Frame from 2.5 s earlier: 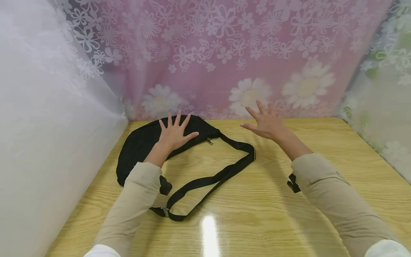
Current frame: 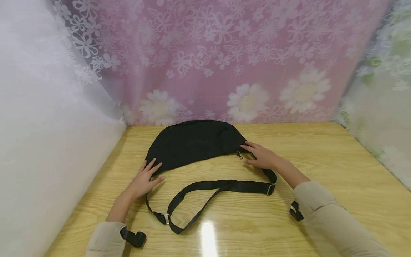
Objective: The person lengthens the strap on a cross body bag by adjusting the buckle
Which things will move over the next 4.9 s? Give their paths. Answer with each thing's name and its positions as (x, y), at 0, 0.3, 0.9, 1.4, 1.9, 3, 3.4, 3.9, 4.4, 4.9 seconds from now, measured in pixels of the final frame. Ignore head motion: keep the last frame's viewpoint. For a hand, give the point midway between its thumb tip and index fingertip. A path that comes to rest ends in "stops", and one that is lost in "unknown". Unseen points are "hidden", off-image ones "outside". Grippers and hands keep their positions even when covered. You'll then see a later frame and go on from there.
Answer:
black crossbody bag: (196, 142) (203, 141) (216, 141) (215, 140) (222, 141) (228, 141) stops
left hand: (168, 169) (172, 166) (183, 160) (181, 163) (187, 161) (194, 160) (255, 193) (258, 186) (258, 175) (254, 173)
right hand: (246, 153) (252, 155) (267, 158) (268, 161) (272, 161) (279, 169) (283, 194) (279, 187) (265, 169) (264, 167)

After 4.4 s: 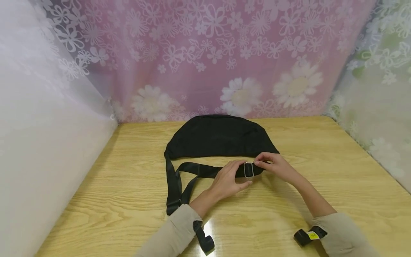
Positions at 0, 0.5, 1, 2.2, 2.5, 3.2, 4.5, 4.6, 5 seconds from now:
left hand: (253, 170) (248, 168) (247, 167) (243, 165) (244, 165) (243, 164) (244, 164) (245, 164) (240, 164)
right hand: (259, 164) (258, 161) (251, 167) (252, 169) (250, 170) (253, 167) stops

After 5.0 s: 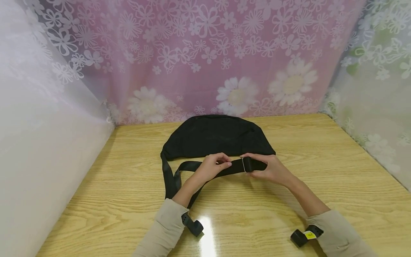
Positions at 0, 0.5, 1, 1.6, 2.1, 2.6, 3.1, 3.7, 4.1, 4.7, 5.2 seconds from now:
left hand: (236, 163) (240, 163) (236, 164) (233, 167) (233, 168) (235, 165) (241, 164) (245, 167) (244, 168) (244, 168) (245, 172)

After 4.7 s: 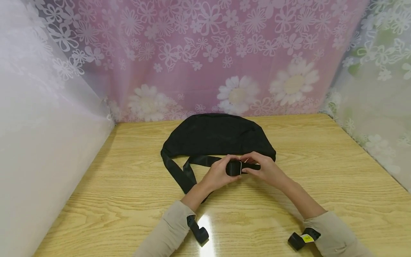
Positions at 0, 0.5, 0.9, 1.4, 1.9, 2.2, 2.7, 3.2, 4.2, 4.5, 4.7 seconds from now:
left hand: (244, 167) (245, 171) (244, 170) (239, 166) (237, 165) (234, 164) (230, 161) (230, 160) (235, 159) stops
right hand: (247, 167) (247, 167) (247, 166) (251, 162) (253, 161) (255, 161) (260, 158) (260, 158) (239, 160) stops

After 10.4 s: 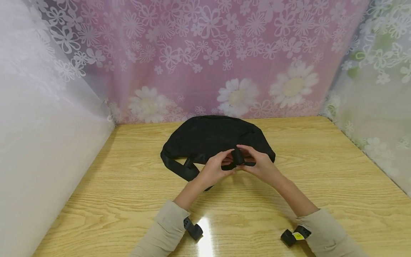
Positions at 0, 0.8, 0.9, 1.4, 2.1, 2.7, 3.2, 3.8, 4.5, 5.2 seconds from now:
left hand: (238, 161) (235, 161) (234, 161) (236, 165) (234, 165) (230, 163) (227, 161) (224, 160) (227, 156) (237, 165)
right hand: (242, 158) (238, 162) (237, 162) (243, 159) (245, 162) (250, 158) (255, 154) (261, 152) (259, 152) (241, 165)

